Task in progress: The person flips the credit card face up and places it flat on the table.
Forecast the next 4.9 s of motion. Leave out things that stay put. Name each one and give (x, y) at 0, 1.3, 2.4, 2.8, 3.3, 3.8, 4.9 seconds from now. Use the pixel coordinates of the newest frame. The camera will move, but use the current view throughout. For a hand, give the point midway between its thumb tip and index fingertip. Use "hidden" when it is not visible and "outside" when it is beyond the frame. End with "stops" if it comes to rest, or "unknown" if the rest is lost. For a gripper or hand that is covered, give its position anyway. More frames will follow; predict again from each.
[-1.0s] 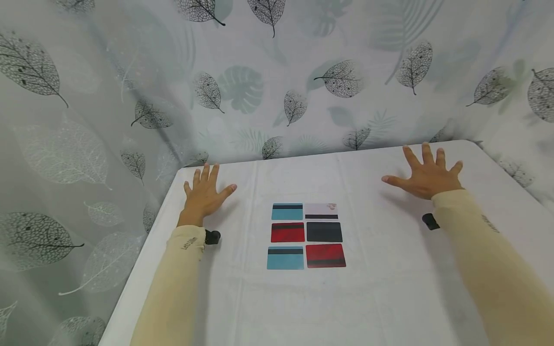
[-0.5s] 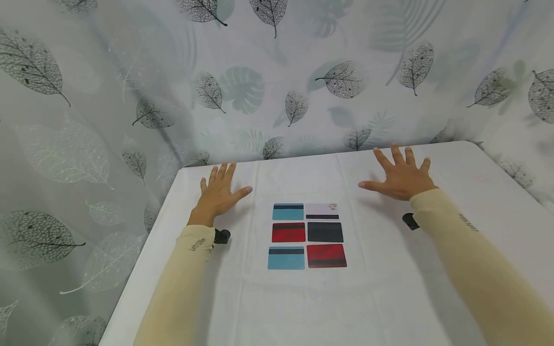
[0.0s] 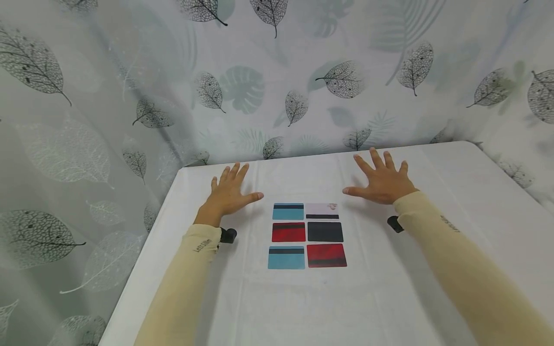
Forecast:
left hand: (257, 179) (271, 190) (280, 201) (281, 205) (283, 209) stops
right hand: (353, 173) (314, 189) (301, 201) (299, 206) (298, 209) stops

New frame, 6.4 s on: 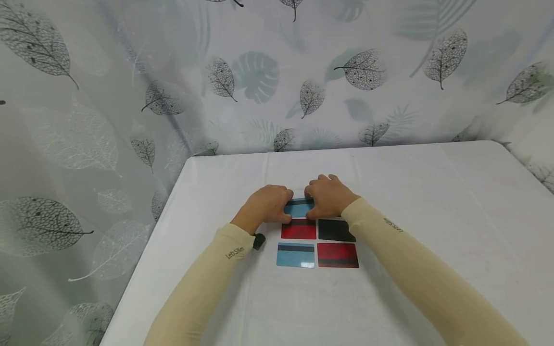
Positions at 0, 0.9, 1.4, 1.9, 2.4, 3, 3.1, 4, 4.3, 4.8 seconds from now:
left hand: (291, 210) (293, 207) (291, 206) (291, 205) (292, 204) (293, 202) (294, 201) (296, 198) stops

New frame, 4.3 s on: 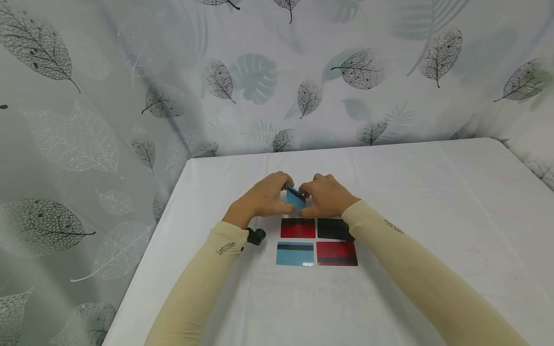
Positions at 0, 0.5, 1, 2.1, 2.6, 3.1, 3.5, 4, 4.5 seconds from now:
right hand: (303, 204) (301, 203) (300, 202) (300, 197) (298, 189) (298, 190) (300, 191) stops

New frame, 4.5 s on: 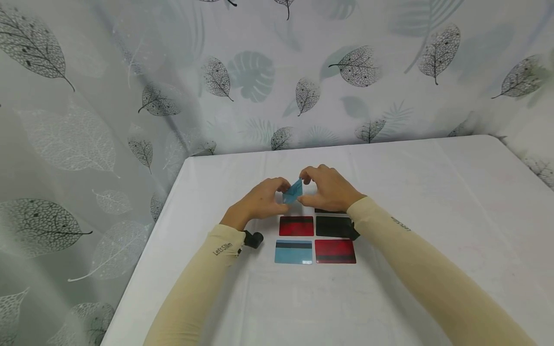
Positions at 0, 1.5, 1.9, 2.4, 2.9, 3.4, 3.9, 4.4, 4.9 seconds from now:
light blue credit card: (293, 192) (295, 199) (294, 200) (294, 201) (294, 201) (295, 202) (310, 201) stops
left hand: (291, 198) (291, 202) (291, 202) (289, 203) (289, 203) (289, 203) (294, 201) (309, 201) (321, 202)
right hand: (302, 188) (305, 199) (304, 200) (306, 201) (306, 201) (307, 202) (312, 200) (322, 200) (333, 202)

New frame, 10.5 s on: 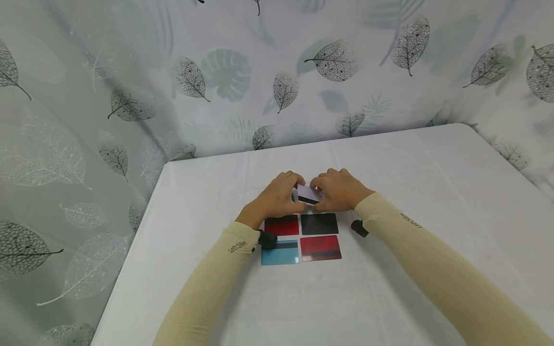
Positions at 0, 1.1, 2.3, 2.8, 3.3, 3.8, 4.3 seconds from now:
right hand: (315, 199) (314, 192) (310, 190) (312, 187) stops

